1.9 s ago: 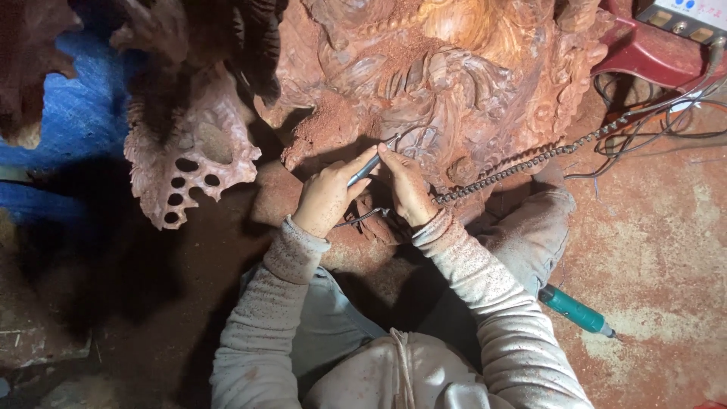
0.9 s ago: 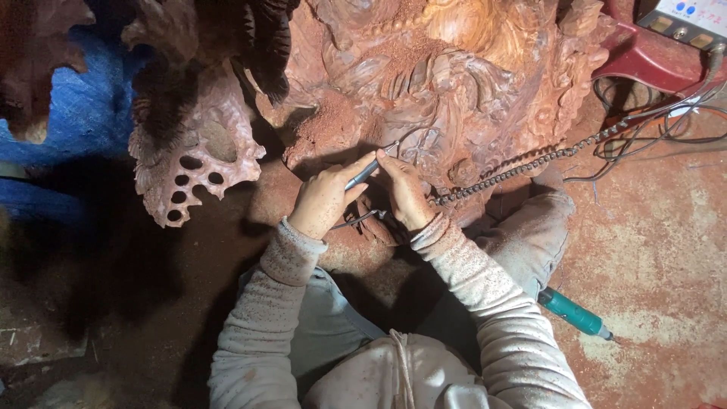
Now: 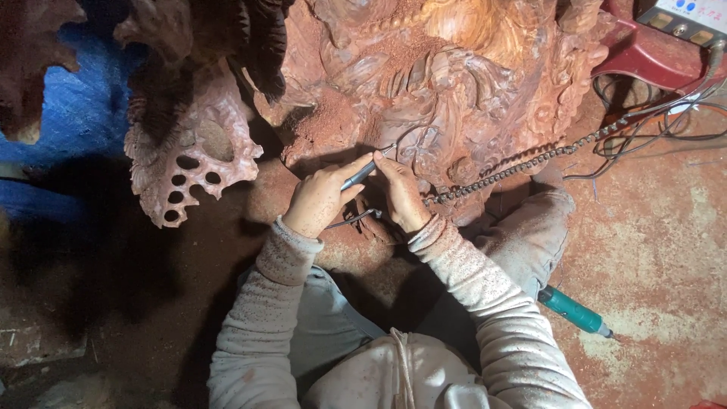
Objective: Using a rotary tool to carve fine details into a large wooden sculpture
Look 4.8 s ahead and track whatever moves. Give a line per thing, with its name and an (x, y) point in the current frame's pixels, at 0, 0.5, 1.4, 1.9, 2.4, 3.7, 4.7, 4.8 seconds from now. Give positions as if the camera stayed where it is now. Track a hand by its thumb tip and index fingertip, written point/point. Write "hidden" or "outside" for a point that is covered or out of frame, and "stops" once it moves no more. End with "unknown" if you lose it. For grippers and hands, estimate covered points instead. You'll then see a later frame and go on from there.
black corded rotary carving tool: (358, 176) (360, 177) (360, 185) (368, 192) (393, 195) (357, 169) (393, 182) (391, 183)
left hand: (361, 186)/(371, 157) (363, 185)/(371, 155) (362, 197)/(370, 165) (373, 195)/(372, 163) (398, 190)/(391, 155) (345, 147)/(385, 155) (414, 177)/(421, 164) (413, 177)/(419, 164)
right hand: (377, 149)/(367, 162) (380, 148)/(368, 161) (375, 155)/(366, 166) (375, 163)/(370, 177) (403, 146)/(390, 169) (402, 136)/(388, 148) (422, 130)/(402, 144) (419, 132)/(400, 145)

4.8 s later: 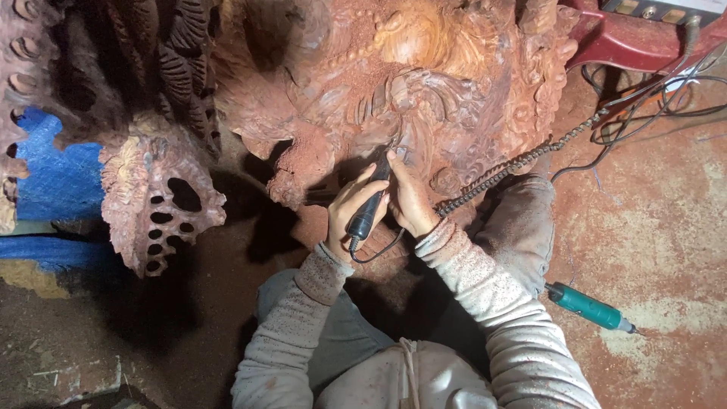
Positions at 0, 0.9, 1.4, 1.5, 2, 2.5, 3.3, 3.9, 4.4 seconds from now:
left hand: (386, 194)/(388, 182) (392, 196)/(396, 187) (388, 200)/(389, 190) (391, 199)/(394, 189) (389, 198)/(393, 189) (384, 199)/(387, 190) (395, 196)/(398, 187) (374, 202)/(378, 193) (376, 203)/(381, 195)
right hand: (392, 149)/(377, 163) (395, 150)/(386, 162) (381, 155)/(369, 169) (386, 152)/(374, 167) (385, 149)/(370, 167) (377, 153)/(366, 171) (392, 150)/(378, 166) (367, 155)/(358, 176) (366, 158)/(358, 175)

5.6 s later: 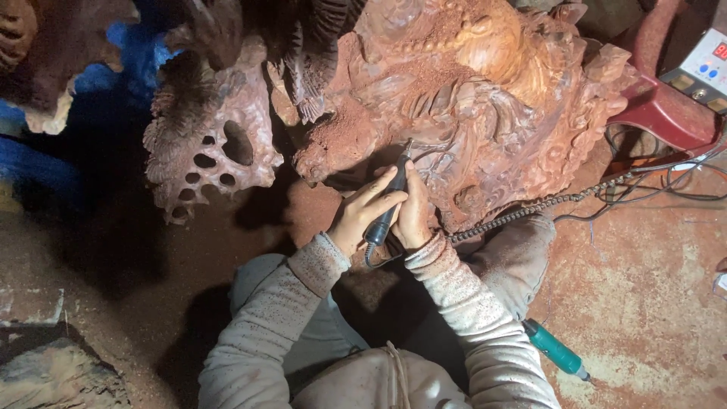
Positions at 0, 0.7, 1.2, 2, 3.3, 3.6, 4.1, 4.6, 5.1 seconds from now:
black corded rotary carving tool: (389, 202) (385, 202) (376, 194) (379, 201) (380, 203) (393, 206) (391, 205) (387, 204) (401, 206)
left hand: (399, 199)/(406, 196) (396, 199)/(403, 196) (385, 193)/(391, 186) (390, 199)/(397, 194) (391, 203)/(398, 198) (405, 206)/(413, 205) (403, 204)/(412, 202) (397, 204)/(405, 201) (412, 204)/(421, 203)
right hand: (413, 160)/(393, 166) (412, 160)/(393, 166) (391, 152)/(377, 172) (397, 162)/(383, 177) (400, 166)/(385, 182) (422, 173)/(405, 183) (415, 167)/(398, 178) (404, 169)/(389, 185) (430, 167)/(409, 178)

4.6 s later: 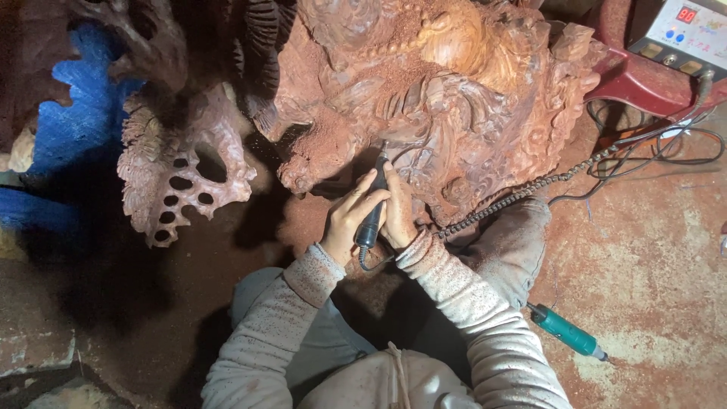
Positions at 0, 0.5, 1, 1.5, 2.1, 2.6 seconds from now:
black corded rotary carving tool: (374, 202) (387, 202) (372, 209) (365, 207) (366, 205) (461, 245)
left hand: (383, 201)/(389, 197) (398, 199)/(405, 197) (383, 204)/(388, 198) (376, 204)/(379, 195) (377, 203)/(379, 197) (444, 250)/(463, 242)
right hand: (387, 166)/(375, 184) (411, 161)/(392, 175) (384, 167)/(373, 185) (375, 166)/(365, 187) (371, 166)/(362, 185) (485, 207)/(465, 216)

